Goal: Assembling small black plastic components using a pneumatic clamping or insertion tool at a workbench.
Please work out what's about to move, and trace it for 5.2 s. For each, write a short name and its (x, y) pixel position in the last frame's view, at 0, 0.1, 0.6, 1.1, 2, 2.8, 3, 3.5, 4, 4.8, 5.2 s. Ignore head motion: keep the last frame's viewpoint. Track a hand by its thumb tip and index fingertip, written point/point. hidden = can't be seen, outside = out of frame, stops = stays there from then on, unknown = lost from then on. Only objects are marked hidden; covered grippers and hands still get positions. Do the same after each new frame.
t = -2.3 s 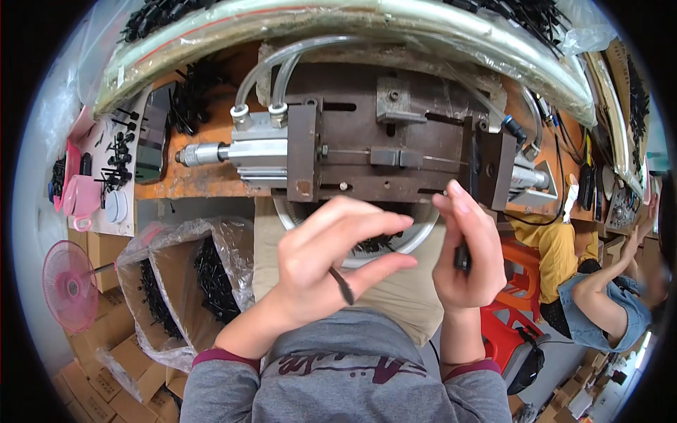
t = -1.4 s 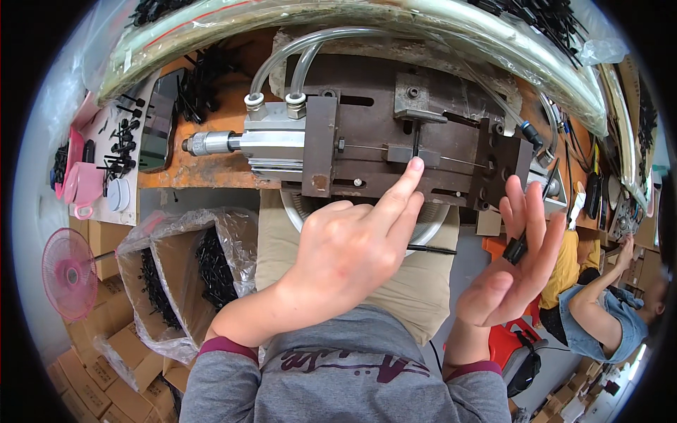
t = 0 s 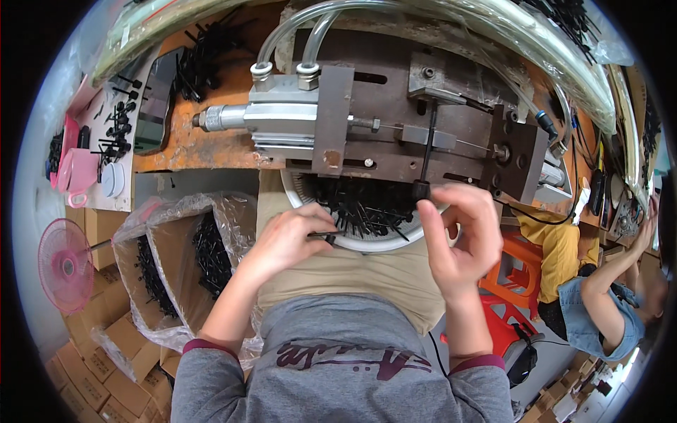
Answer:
black plastic stem with cap: (322, 236) (316, 227) (312, 209) (350, 294) (338, 348) (340, 354) (340, 354) (340, 355) (339, 353) (428, 239) (441, 230)
black plastic stem with cap: hidden hidden hidden (377, 239) (412, 270) (412, 273) (412, 276) (413, 278) (411, 277) (428, 136) (428, 126)
left hand: (326, 247)/(331, 229) (322, 239)/(325, 221) (329, 215)/(325, 195) (363, 278)/(372, 260) (364, 318)/(380, 306) (363, 316)/(379, 306) (362, 319)/(379, 305) (364, 320)/(382, 309) (363, 319)/(381, 308) (401, 213)/(408, 193) (408, 203)/(415, 183)
right hand: (412, 202)/(424, 191) (392, 207)/(400, 201) (356, 215)/(363, 213) (382, 237)/(371, 234) (444, 233)/(411, 243) (444, 239)/(412, 244) (441, 242)/(410, 245) (439, 253)/(407, 258) (427, 257)/(403, 259) (442, 246)/(434, 232) (446, 254)/(441, 235)

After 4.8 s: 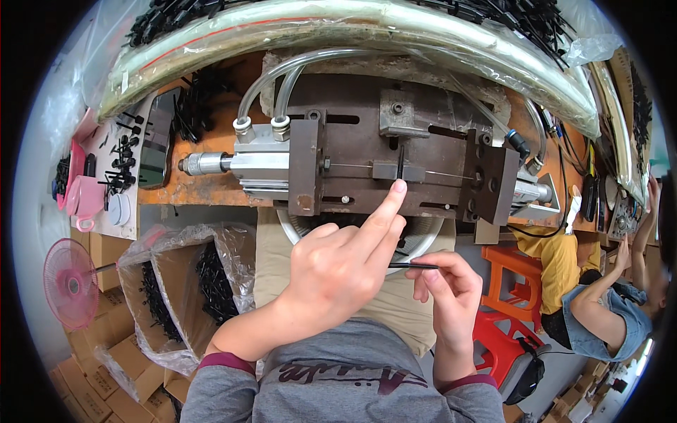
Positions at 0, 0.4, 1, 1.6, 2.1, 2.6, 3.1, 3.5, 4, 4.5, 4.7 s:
black plastic stem with cap: (407, 265) (419, 256) (409, 279) (401, 316) (386, 323) (403, 325) (401, 321) (397, 321) (406, 303) (392, 310) (405, 297)
black plastic stem with cap: (400, 169) (400, 160) (396, 209) hidden hidden hidden hidden hidden hidden hidden hidden
left hand: (381, 242)/(385, 223) (387, 233)/(391, 214) (400, 294)/(405, 284) (388, 321)/(403, 341) (376, 331)/(386, 349) (388, 333)/(401, 343) (387, 327)/(396, 344) (383, 326)/(395, 342) (382, 335)/(393, 311) (374, 344)/(383, 326) (377, 340)/(386, 324)
right hand: (423, 271)/(415, 258) (426, 278)/(421, 260) (430, 264)/(422, 253) (432, 282)/(412, 280) (476, 256)/(445, 257) (454, 275)/(419, 281) (431, 280)/(410, 282) (425, 282)/(405, 286) (447, 261)/(420, 254) (409, 281)/(409, 265) (412, 280)/(416, 262)

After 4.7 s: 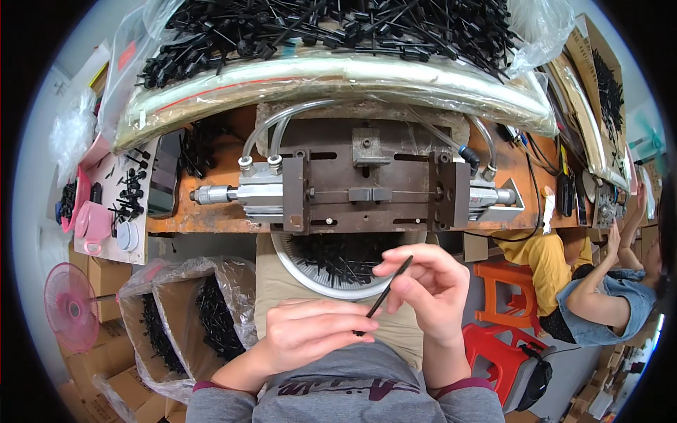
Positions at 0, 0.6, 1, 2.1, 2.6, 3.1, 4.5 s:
black plastic stem with cap: (384, 294) (380, 279) (375, 194) (368, 186) hidden hidden hidden
black plastic stem with cap: hidden hidden hidden (435, 204) (373, 187) (371, 185) hidden
black plastic stem with cap: hidden hidden hidden hidden hidden (383, 46) (373, 184)
left hand: (366, 338)/(371, 321) (367, 316)/(374, 298) (373, 254)/(373, 236) (381, 249)/(378, 220) (371, 35)/(375, 25) (374, 65)/(380, 43) (371, 248)/(372, 232)
right hand: (389, 280)/(390, 264) (392, 246)/(386, 236) (429, 70)/(430, 47) (426, 219)/(436, 186) (376, 251)/(374, 236) (373, 250)/(373, 235) (393, 15)/(401, 4)

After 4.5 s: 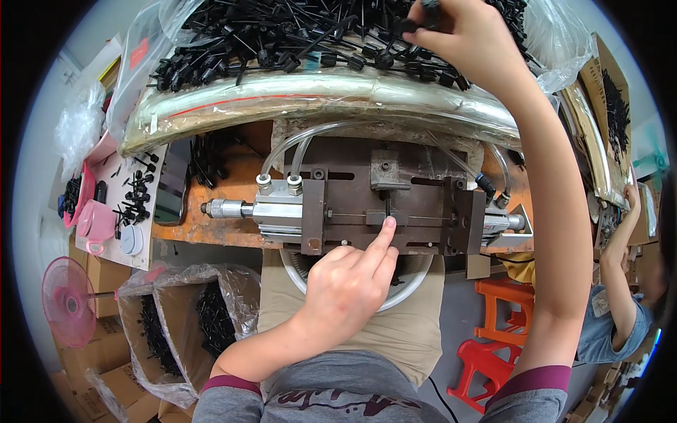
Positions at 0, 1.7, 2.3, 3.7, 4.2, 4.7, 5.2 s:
black plastic stem with cap: (407, 26) (389, 208) (387, 230) hidden hidden hidden hidden
black plastic stem with cap: (431, 13) (455, 259) (423, 242) (400, 232) (387, 207) hidden hidden
black plastic stem with cap: hidden hidden hidden hidden hidden (377, 72) (388, 232)
left hand: (383, 270)/(386, 255) (385, 272)/(385, 253) (413, 321)/(417, 291) (391, 330)/(389, 295) (387, 66)/(396, 44) (389, 78)/(380, 61) (376, 292)/(381, 270)
right hand: (421, 36)/(428, 25) (446, 261)/(457, 245) (416, 274)/(422, 250) (401, 284)/(401, 265) (393, 274)/(390, 258) (436, 192)/(452, 169) (437, 75)/(424, 46)

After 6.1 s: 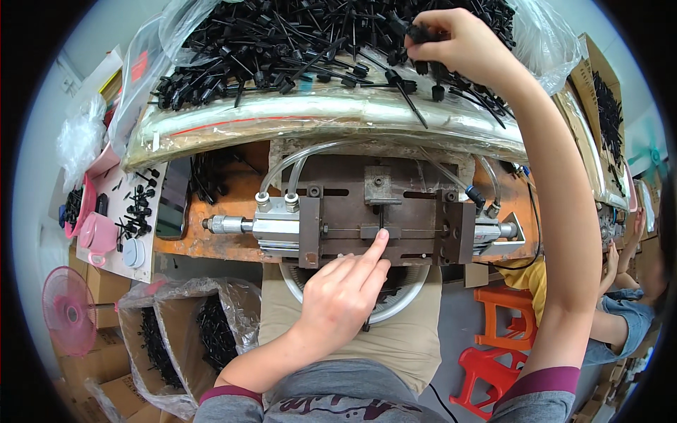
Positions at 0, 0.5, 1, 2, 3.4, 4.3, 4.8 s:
black plastic stem with cap: (382, 220) (381, 221) (382, 224) (379, 262) hidden hidden hidden
bunch of black plastic stems: (421, 37) (452, 48) (474, 46) (464, 232) (453, 257) (461, 265) (455, 272)
black plastic stem with cap: hidden hidden hidden hidden (412, 303) (382, 228) hidden
left hand: (379, 281)/(380, 267) (378, 279)/(380, 266) (377, 284)/(380, 271) (371, 313)/(376, 292) (393, 349)/(393, 318) (383, 288)/(385, 265) (400, 342)/(420, 328)
right hand: (417, 54)/(414, 47) (444, 54)/(439, 47) (470, 40)/(466, 37) (483, 221)/(478, 204) (459, 257)/(456, 239) (471, 260)/(474, 245) (447, 271)/(449, 258)

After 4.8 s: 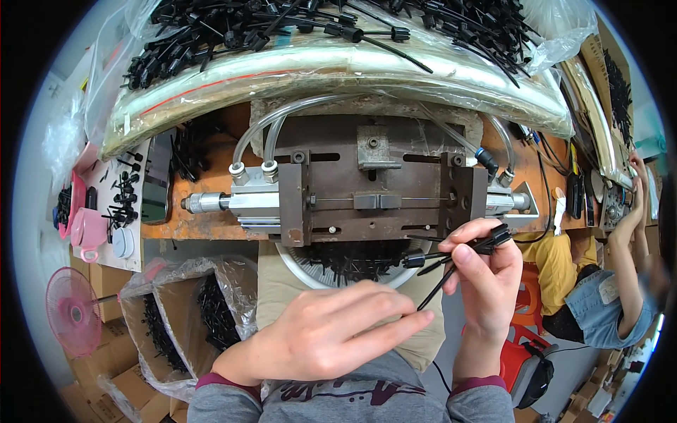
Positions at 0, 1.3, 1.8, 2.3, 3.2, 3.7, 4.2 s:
bunch of black plastic stems: (463, 249) (469, 254) (496, 244) (484, 257) (464, 253) (395, 224) (379, 191)
black plastic stem with cap: (434, 291) (377, 224) hidden hidden hidden hidden hidden
black plastic stem with cap: hidden (415, 303) (379, 197) (378, 215) hidden hidden hidden
black plastic stem with cap: hidden hidden hidden (424, 294) (379, 191) (374, 259) (356, 273)
left hand: (400, 328)/(423, 315) (392, 349)/(402, 322) (374, 260)/(379, 242) (409, 318)/(421, 272) (374, 256)/(377, 238) (362, 313)/(359, 293) (350, 328)/(346, 307)
right hand: (455, 248)/(457, 232) (468, 248)/(462, 239) (480, 249)/(493, 230) (427, 276)/(435, 268) (421, 276)/(442, 254) (395, 268)/(394, 249) (387, 258)/(386, 242)

